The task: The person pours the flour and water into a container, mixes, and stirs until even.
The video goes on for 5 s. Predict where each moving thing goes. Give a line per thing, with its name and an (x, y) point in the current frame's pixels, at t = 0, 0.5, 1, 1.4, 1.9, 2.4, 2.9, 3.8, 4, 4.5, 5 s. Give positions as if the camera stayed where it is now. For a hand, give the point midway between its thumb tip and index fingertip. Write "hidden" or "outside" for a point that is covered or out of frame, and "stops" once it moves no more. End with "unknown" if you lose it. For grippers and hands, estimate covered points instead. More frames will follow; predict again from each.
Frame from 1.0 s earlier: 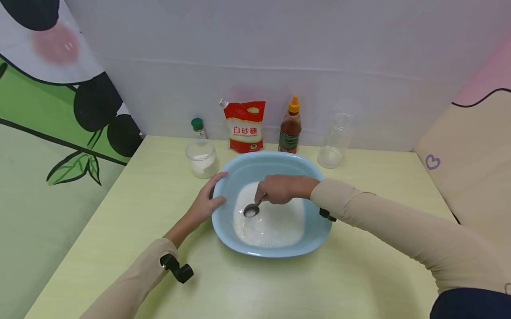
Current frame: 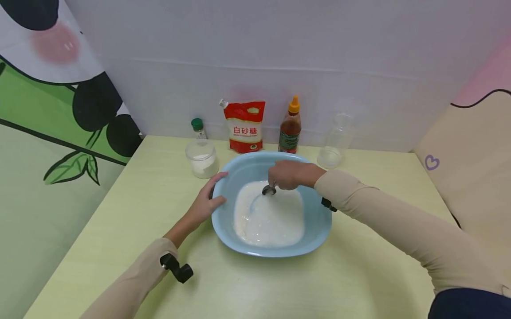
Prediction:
small metal spoon: (270, 189) (257, 193) (251, 223) (272, 205) (257, 189) (251, 210) (261, 219) (251, 227) (244, 215) (280, 184) (252, 201)
right hand: (265, 190) (253, 192) (250, 212) (264, 201) (255, 188) (252, 202) (256, 208) (247, 218) (241, 207) (273, 183) (251, 194)

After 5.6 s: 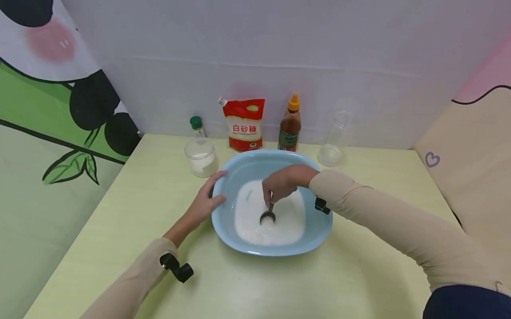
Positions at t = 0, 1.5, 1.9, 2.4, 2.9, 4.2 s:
small metal spoon: (269, 214) (254, 225) (262, 226) (261, 210) (243, 215) (248, 196)
right hand: (262, 202) (252, 213) (255, 213) (254, 206) (241, 210) (248, 194)

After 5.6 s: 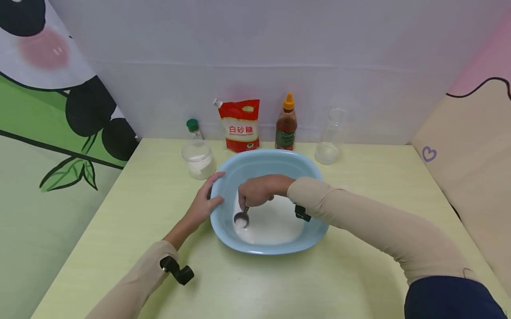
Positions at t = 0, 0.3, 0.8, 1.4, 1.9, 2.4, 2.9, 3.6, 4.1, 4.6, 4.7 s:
small metal spoon: (244, 214) (247, 189) (249, 188) (273, 229) (267, 200) (278, 224) (292, 188) (285, 202) (276, 211) (269, 227) (261, 223)
right hand: (238, 207) (243, 185) (244, 186) (264, 219) (264, 195) (271, 209) (287, 184) (278, 195) (273, 202) (267, 214) (260, 210)

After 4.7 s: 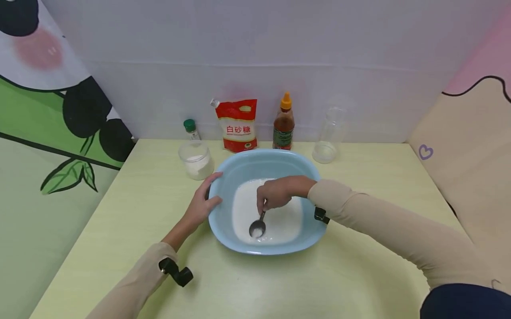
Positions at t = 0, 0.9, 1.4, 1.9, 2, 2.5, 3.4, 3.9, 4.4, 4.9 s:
small metal spoon: (259, 223) (266, 209) (253, 228) (253, 216) (253, 228) (247, 224) (267, 201) (268, 198) (260, 194) (266, 216)
right hand: (258, 210) (259, 201) (247, 217) (246, 209) (246, 214) (242, 211) (261, 197) (263, 193) (256, 192) (259, 204)

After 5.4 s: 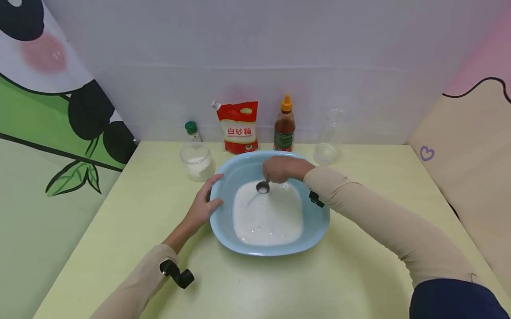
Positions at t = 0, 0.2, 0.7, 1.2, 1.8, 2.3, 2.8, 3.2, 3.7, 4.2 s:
small metal spoon: (264, 185) (280, 189) (244, 196) (275, 190) (282, 185) (280, 191) (280, 187) (280, 184) (284, 227) hidden
right hand: (261, 182) (272, 186) (244, 190) (272, 186) (279, 183) (278, 187) unknown

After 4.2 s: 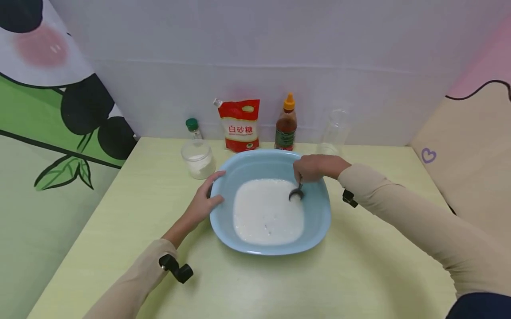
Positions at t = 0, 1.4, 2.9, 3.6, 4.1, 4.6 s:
small metal spoon: hidden (300, 201) (268, 185) (248, 200) (250, 185) (253, 225)

